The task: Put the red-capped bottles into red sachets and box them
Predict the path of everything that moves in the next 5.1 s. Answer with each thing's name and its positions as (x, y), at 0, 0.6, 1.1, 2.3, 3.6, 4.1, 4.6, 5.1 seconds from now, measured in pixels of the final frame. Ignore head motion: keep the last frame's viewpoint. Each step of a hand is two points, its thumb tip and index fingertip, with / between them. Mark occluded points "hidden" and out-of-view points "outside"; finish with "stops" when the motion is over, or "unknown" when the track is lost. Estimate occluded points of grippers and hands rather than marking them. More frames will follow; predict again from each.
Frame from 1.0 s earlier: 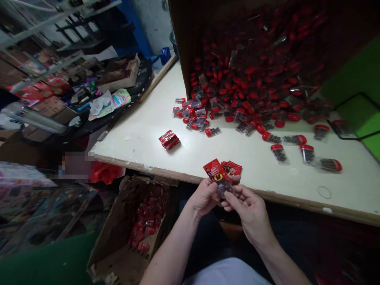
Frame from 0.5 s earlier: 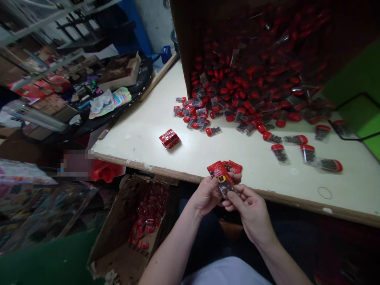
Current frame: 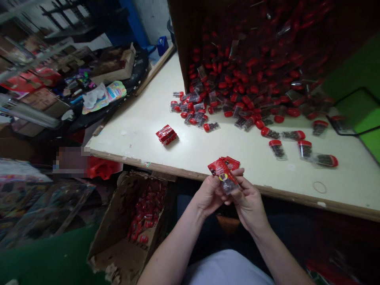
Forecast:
red sachet with a bottle inside: (224, 177) (198, 175) hidden hidden hidden hidden hidden hidden
red-capped clear bottle: (277, 149) (277, 149) (275, 147) (260, 168) (259, 169) (243, 172) (241, 175) (251, 173)
red printed sachet: (232, 165) (232, 165) (232, 165) (220, 160) (224, 163) (214, 161) (223, 167) (224, 166)
left hand: (217, 175)/(239, 173) (202, 177)/(209, 171) (147, 190)/(144, 188) (220, 156)/(220, 159) (221, 162)/(214, 151) (213, 156)/(211, 158) (218, 159)/(225, 163) (229, 169)/(229, 166)
right hand: (234, 190)/(229, 177) (244, 174)/(240, 172) (270, 149)/(271, 149) (263, 166)/(254, 167) (260, 167)/(251, 168) (244, 169)/(239, 171) (244, 172)/(236, 170) (256, 171)/(247, 169)

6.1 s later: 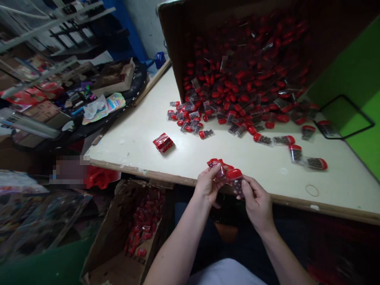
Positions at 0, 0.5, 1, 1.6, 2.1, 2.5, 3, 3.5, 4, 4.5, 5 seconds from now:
red-capped clear bottle: (236, 180) (236, 178) (226, 186) (233, 182) (232, 181) (228, 183) (228, 183) (227, 185) (225, 185) (221, 179) (221, 181)
left hand: (221, 164)/(222, 166) (215, 163)/(221, 165) (212, 159)/(215, 162) (218, 162)/(220, 164) (216, 161)/(218, 163) (216, 161)/(219, 163) (223, 168)/(228, 174) (228, 174)/(229, 175) (227, 173)/(228, 174) (217, 165)/(223, 168) (219, 167)/(226, 169)
right hand: (242, 182)/(236, 176) (242, 180)/(237, 173) (234, 189)/(229, 182) (241, 183)/(235, 178) (239, 184)/(233, 179) (234, 185)/(229, 180) (235, 184)/(229, 179) (233, 183)/(225, 176) (230, 181)/(224, 178) (228, 186)/(227, 182) (227, 187)/(225, 188)

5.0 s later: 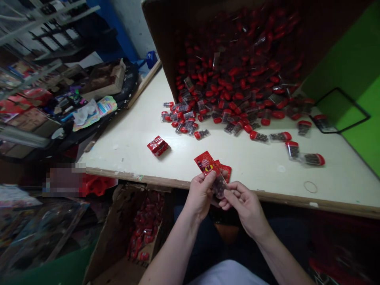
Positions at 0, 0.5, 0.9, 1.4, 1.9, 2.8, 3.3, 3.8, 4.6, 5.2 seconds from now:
red printed sachet: (210, 169) (210, 171) (214, 177) (213, 177) hidden hidden hidden hidden hidden hidden
red-capped clear bottle: (258, 137) (258, 137) (258, 137) (258, 137) (258, 136) (239, 175) (237, 179) (231, 186) (232, 185) (227, 185)
red printed sachet: (224, 171) (224, 171) (224, 171) (224, 171) (224, 171) (217, 169) (216, 172) stops
left hand: (215, 171)/(222, 172) (215, 174)/(221, 179) (215, 176)/(224, 179) (214, 179)/(221, 181) unknown
right hand: (224, 192)/(222, 192) (223, 188)/(222, 187) (222, 194)/(229, 180) (222, 191)/(229, 177) (259, 141)/(260, 133) (243, 177)/(237, 177) (242, 180)/(236, 181) (236, 187)/(232, 187) (237, 184)/(232, 189) (231, 187)/(227, 185)

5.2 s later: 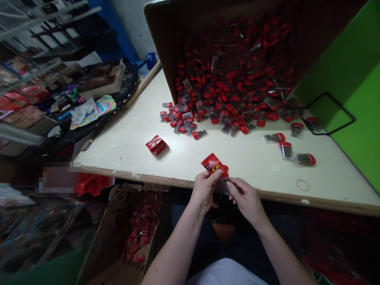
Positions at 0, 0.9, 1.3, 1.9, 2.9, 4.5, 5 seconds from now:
red-capped clear bottle: (223, 182) (219, 183) (212, 184) (213, 186) (209, 185) hidden hidden
red printed sachet: (214, 169) (210, 168) (206, 169) (205, 172) (205, 176) hidden hidden
left hand: (222, 171)/(223, 172) (218, 171)/(219, 175) (215, 173)/(215, 176) (213, 174)/(217, 175) (207, 173)/(213, 178) unknown
right hand: (228, 184)/(223, 183) (222, 182)/(219, 187) (219, 183)/(214, 182) (216, 185)/(213, 189) (215, 197)/(219, 175) (256, 119)/(249, 116) (247, 113)/(247, 110)

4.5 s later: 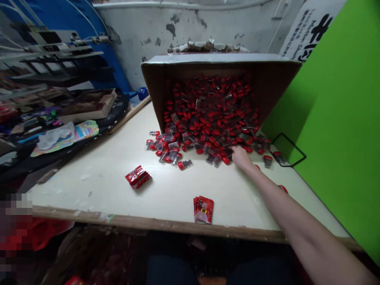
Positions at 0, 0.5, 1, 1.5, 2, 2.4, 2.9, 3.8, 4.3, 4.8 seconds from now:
red-capped clear bottle: (217, 161) (217, 161) (217, 161) (217, 161) (215, 166) (215, 169) (229, 213) (216, 215) (213, 218) (216, 221)
red printed sachet: (204, 211) (204, 211) (204, 211) (204, 211) (204, 211) (204, 211) (202, 210) (198, 208) (203, 209) (186, 211)
red-capped clear bottle: hidden hidden (228, 165) hidden hidden hidden (232, 172) stops
red-capped clear bottle: hidden hidden (234, 171) (235, 174) (238, 177) (239, 179) stops
right hand: (235, 152)/(229, 148) (227, 145)/(227, 143) (231, 156)/(228, 155) (222, 168)/(218, 166) (218, 166)/(222, 162) (212, 171)/(216, 165) (229, 207)/(233, 194) (215, 211)/(217, 205) (211, 215)/(213, 212) (215, 218)/(217, 211)

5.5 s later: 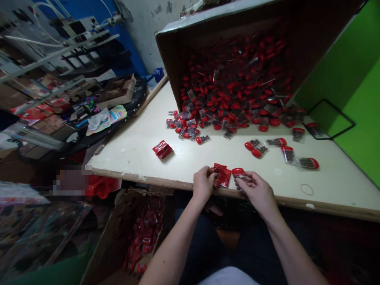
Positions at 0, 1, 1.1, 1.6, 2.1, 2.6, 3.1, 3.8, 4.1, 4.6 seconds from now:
red-capped clear bottle: (239, 177) (232, 173) (233, 175) (222, 176) (227, 174) (216, 182) (219, 182) (218, 182) (216, 183) (212, 182)
red printed sachet: (218, 176) (210, 177) (209, 175) (213, 177) (206, 172) (204, 170) (203, 171) (206, 171) (207, 170) (204, 170)
left hand: (215, 173)/(215, 175) (205, 173)/(207, 174) (205, 171)/(205, 173) (210, 175)/(209, 179) (206, 171)/(206, 176) (202, 167)/(204, 171) (205, 169)/(206, 171) (211, 174)/(215, 176) stops
right hand: (236, 178)/(240, 175) (229, 175)/(232, 169) (231, 176)/(237, 164) (218, 173)/(217, 175) (226, 176)/(221, 171) (217, 190)/(220, 177) (218, 189)/(221, 177) (218, 189)/(221, 181) (218, 187)/(220, 180) (214, 184)/(221, 178)

